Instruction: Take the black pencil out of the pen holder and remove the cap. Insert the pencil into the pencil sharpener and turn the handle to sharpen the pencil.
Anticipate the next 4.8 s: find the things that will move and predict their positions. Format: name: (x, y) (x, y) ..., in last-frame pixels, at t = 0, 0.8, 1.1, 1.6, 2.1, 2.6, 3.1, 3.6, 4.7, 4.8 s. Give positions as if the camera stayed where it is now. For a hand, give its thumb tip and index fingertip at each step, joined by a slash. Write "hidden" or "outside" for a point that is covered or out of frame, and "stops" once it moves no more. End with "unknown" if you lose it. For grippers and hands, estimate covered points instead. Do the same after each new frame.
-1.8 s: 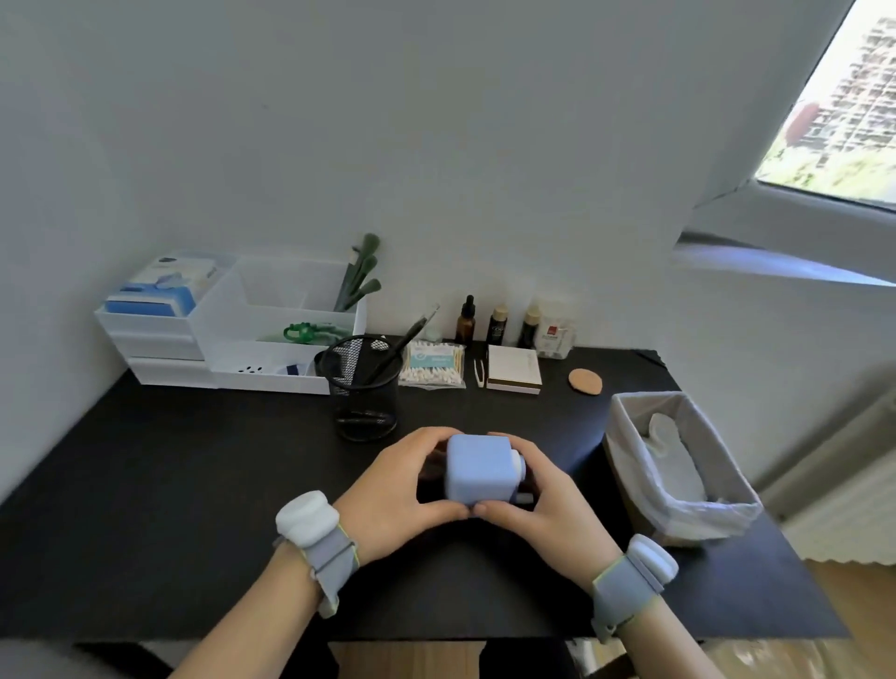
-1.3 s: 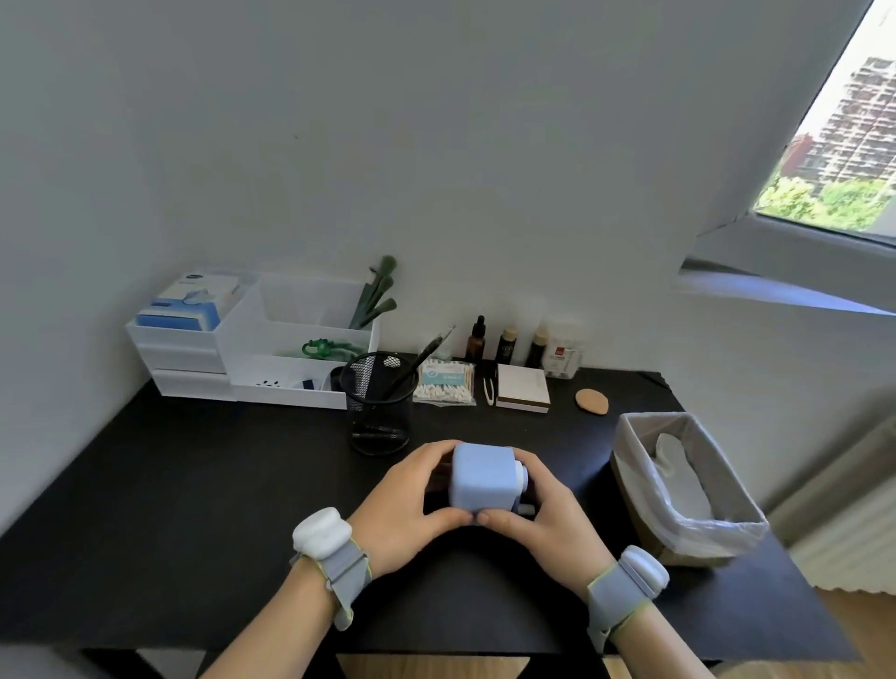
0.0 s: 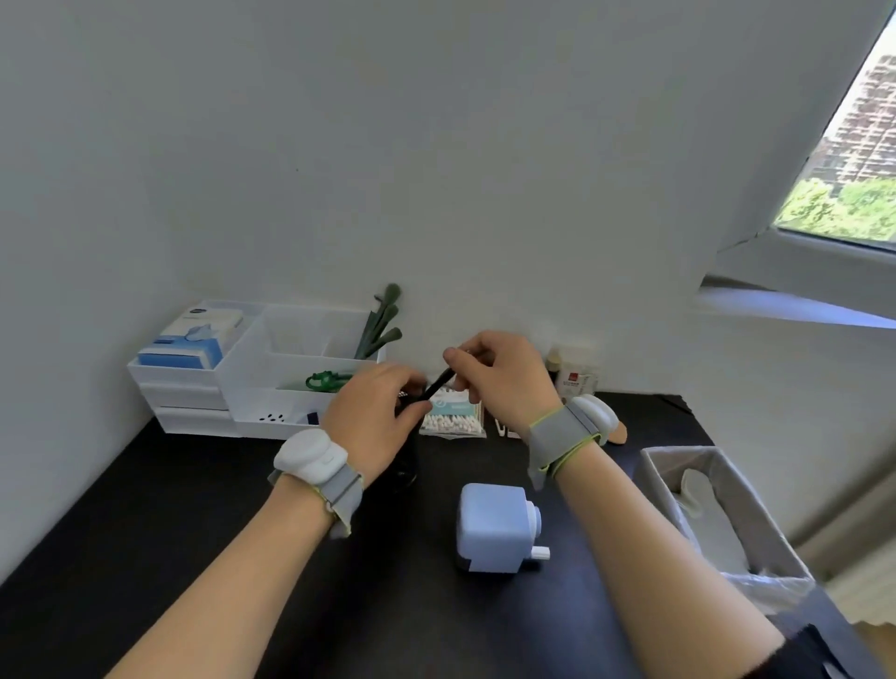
black pencil: (433, 388) (461, 356) (454, 370) (430, 409) (366, 437) (318, 441) (330, 455) (362, 462) (416, 519) (416, 515)
clear pencil cap: (471, 358) (496, 344) (487, 358) (466, 396) (451, 422) (428, 451) (405, 481) (381, 512) hidden hidden
left hand: (428, 400)/(425, 383) (449, 359)/(453, 360) (438, 372)/(431, 392) (415, 409)/(432, 428) (358, 444)/(373, 445) (306, 453)/(322, 451) (324, 464)/(335, 462) (359, 472)/(374, 464) (416, 527)/(424, 519) (418, 518)/(427, 508)
right hand: (449, 349)/(457, 365) (505, 325)/(501, 342) (497, 340)/(490, 352) (476, 380)/(469, 386) (470, 415)/(453, 410) (382, 493)/(375, 483) (402, 552)/(396, 545) (429, 478)/(449, 466) (473, 557)/(479, 468) (474, 556)/(477, 468)

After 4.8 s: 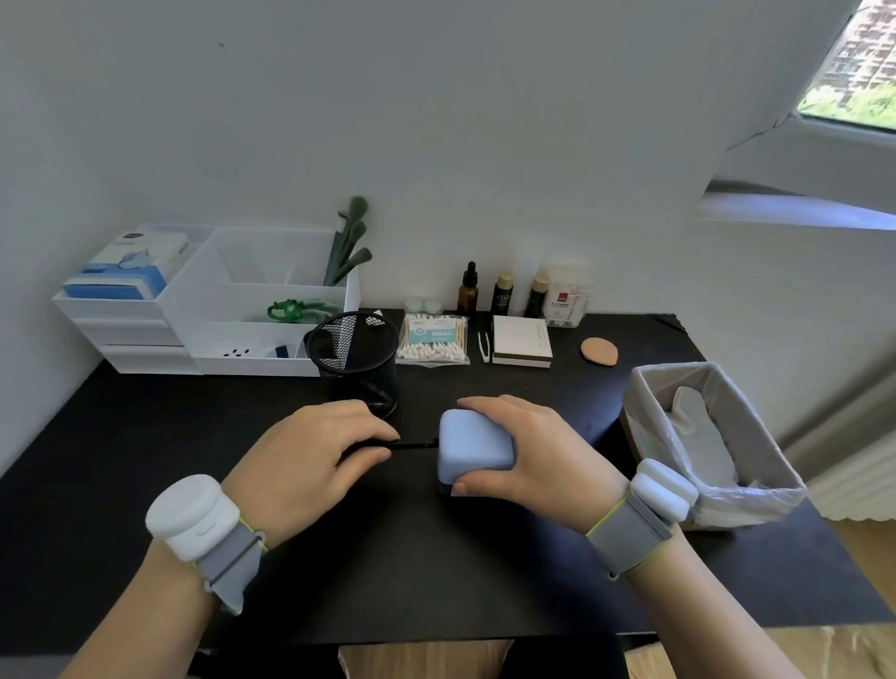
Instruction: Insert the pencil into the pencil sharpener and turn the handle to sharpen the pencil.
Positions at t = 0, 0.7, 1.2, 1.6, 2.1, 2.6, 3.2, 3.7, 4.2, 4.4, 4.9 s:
black pencil: (389, 445) (406, 445) (403, 444) (275, 443) stops
left hand: (391, 447)/(402, 438) (391, 448)/(398, 441) (392, 450)/(399, 438) (455, 459)/(458, 383) (494, 465)/(491, 409) (498, 465)/(485, 429) (496, 469)/(482, 431) (492, 467)/(477, 431) (494, 467)/(473, 433) (495, 468)/(475, 433) (497, 471)/(480, 433)
right hand: (452, 483)/(455, 395) (451, 483)/(447, 410) (449, 484)/(447, 403) (477, 505)/(507, 371) (519, 492)/(508, 480) (541, 482)/(525, 472) (542, 411)/(534, 400) (522, 425)/(511, 420) (521, 499)/(516, 491) (526, 507)/(520, 499) (538, 412)/(528, 400)

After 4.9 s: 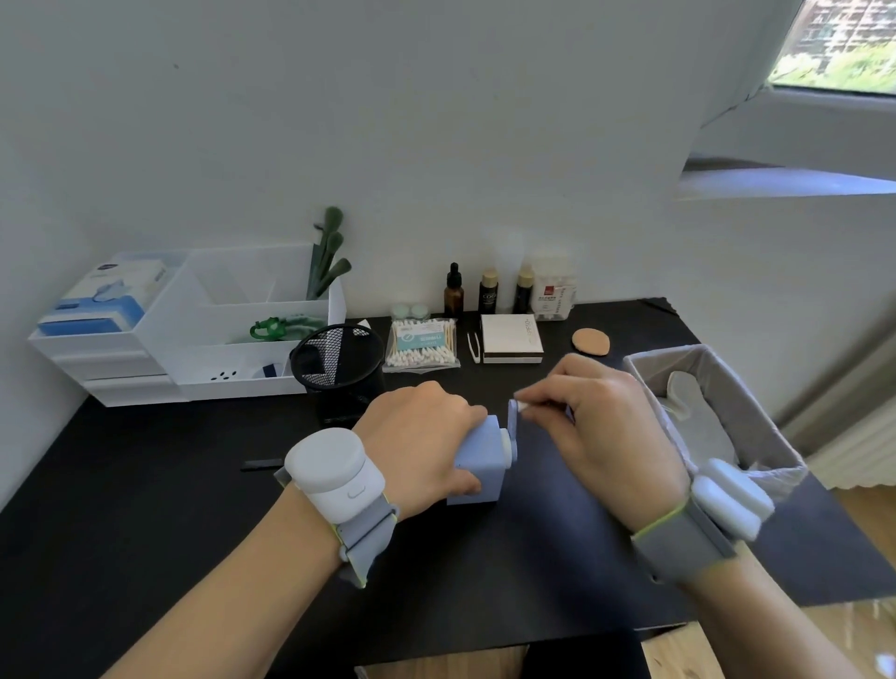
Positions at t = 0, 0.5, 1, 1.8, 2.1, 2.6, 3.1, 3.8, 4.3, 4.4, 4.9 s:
right hand: (528, 411)/(517, 399) (517, 468)/(508, 466) (526, 511)/(519, 504) (516, 426)/(498, 423) (518, 491)/(509, 487) (537, 488)/(526, 480) (512, 415)/(497, 410) (520, 492)/(512, 495) (538, 473)/(521, 465) (536, 447)/(518, 437) (513, 415)/(498, 410)

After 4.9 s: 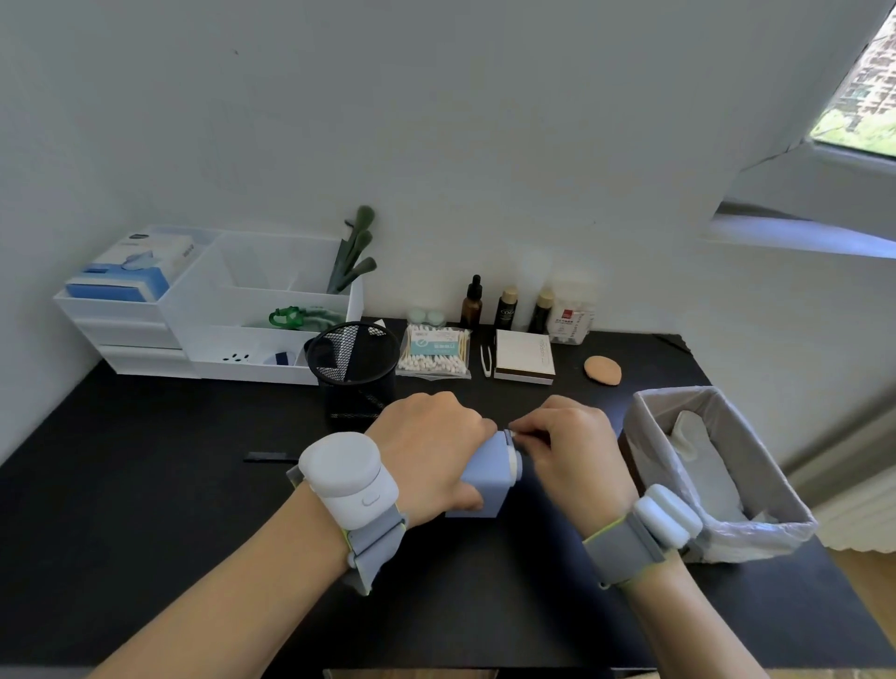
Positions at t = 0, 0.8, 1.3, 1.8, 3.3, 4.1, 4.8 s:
black pencil: (270, 456) (270, 456) (270, 456) (270, 456) (270, 456) (270, 456) (379, 463)
blue crank pencil sharpener: (489, 473) (490, 473) (488, 473) (487, 474) (484, 474) (472, 473) (470, 472)
left hand: (492, 490)/(476, 451) (491, 488)/(477, 448) (491, 491)/(476, 449) (495, 489)/(477, 448) (491, 485)/(481, 446) (405, 492)/(414, 414) (382, 465)/(383, 458)
right hand: (520, 434)/(505, 427) (532, 530)/(523, 525) (541, 453)/(528, 443) (517, 424)/(506, 418) (518, 510)/(512, 512) (504, 523)/(505, 472) (465, 490)/(469, 413)

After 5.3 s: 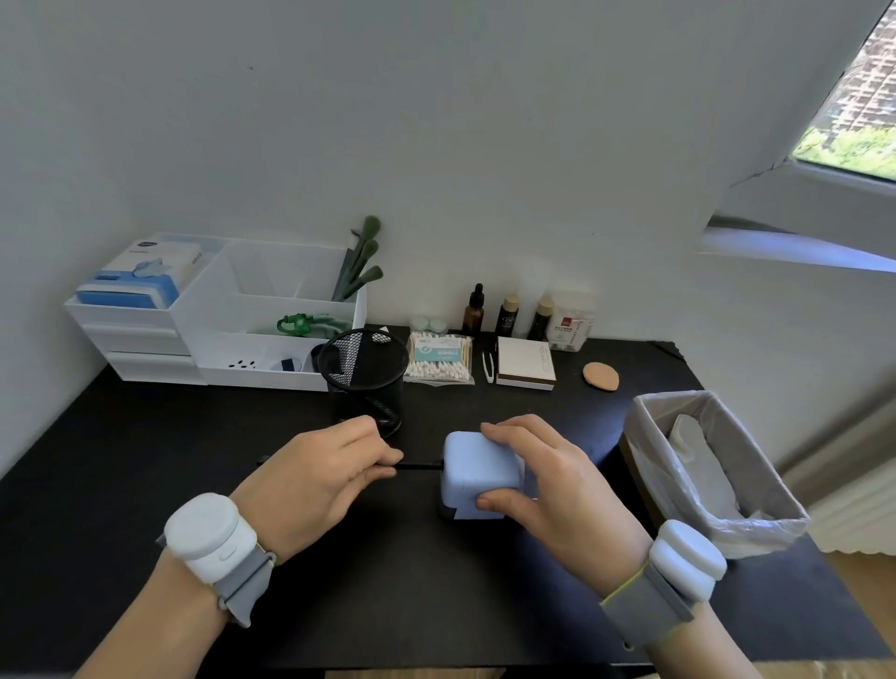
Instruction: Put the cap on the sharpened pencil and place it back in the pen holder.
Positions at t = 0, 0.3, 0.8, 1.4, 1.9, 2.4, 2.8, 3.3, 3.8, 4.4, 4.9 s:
black pencil: (395, 465) (393, 465) (350, 458) (286, 451) (270, 459) (279, 455) (262, 450) (281, 462) (300, 461) (314, 409) (381, 261)
clear pencil cap: hidden hidden hidden (352, 462) (350, 453) (347, 445) (346, 440) (348, 455) (360, 461) (386, 417) (422, 179)
left hand: (394, 467)/(398, 462) (386, 463)/(394, 463) (351, 464)/(359, 453) (284, 464)/(295, 447) (270, 470)/(281, 455) (280, 464)/(292, 450) (260, 461)/(275, 444) (277, 462)/(296, 451) (303, 468)/(315, 455) (309, 420)/(336, 398) (391, 270)/(382, 251)
right hand: (476, 493)/(478, 419) (477, 492)/(478, 417) (474, 495)/(480, 416) (384, 495)/(381, 446) (375, 473)/(356, 433) (372, 522)/(365, 505) (369, 490)/(357, 464) (367, 473)/(351, 452) (379, 464)/(361, 455) (413, 431)/(401, 405) (488, 423)/(484, 391)

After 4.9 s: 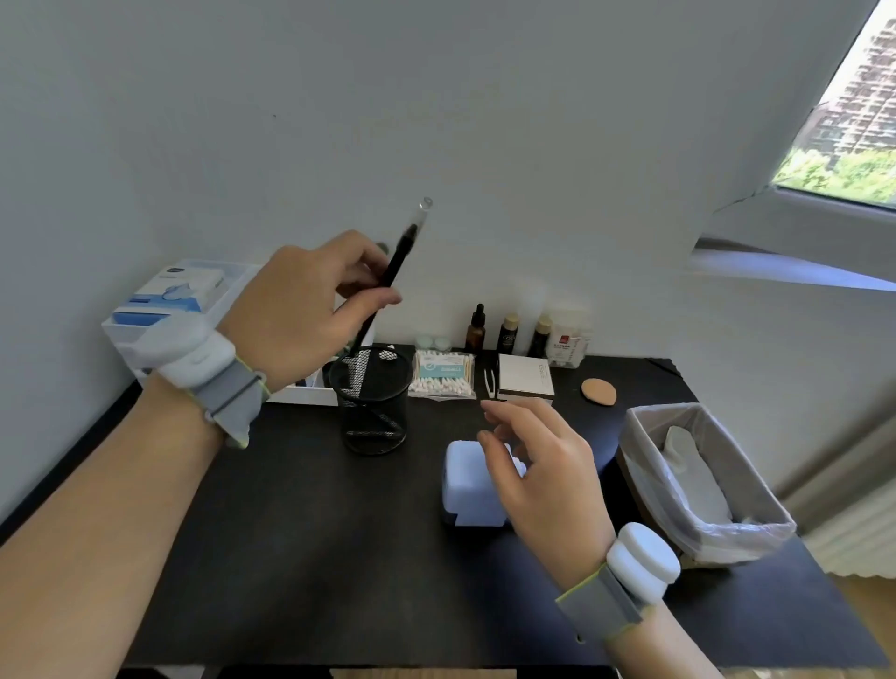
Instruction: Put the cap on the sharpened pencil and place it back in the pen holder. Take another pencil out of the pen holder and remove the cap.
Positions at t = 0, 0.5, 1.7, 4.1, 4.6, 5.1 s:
black pencil: (386, 283) (411, 331) (394, 320) stops
clear pencil cap: (423, 211) (423, 291) (402, 287) stops
left hand: (396, 291)/(387, 274) (413, 349)/(406, 337) (405, 367)/(387, 372) unknown
right hand: (485, 431)/(482, 402) (519, 459)/(517, 431) (522, 459)/(512, 446) (565, 452)/(524, 457) stops

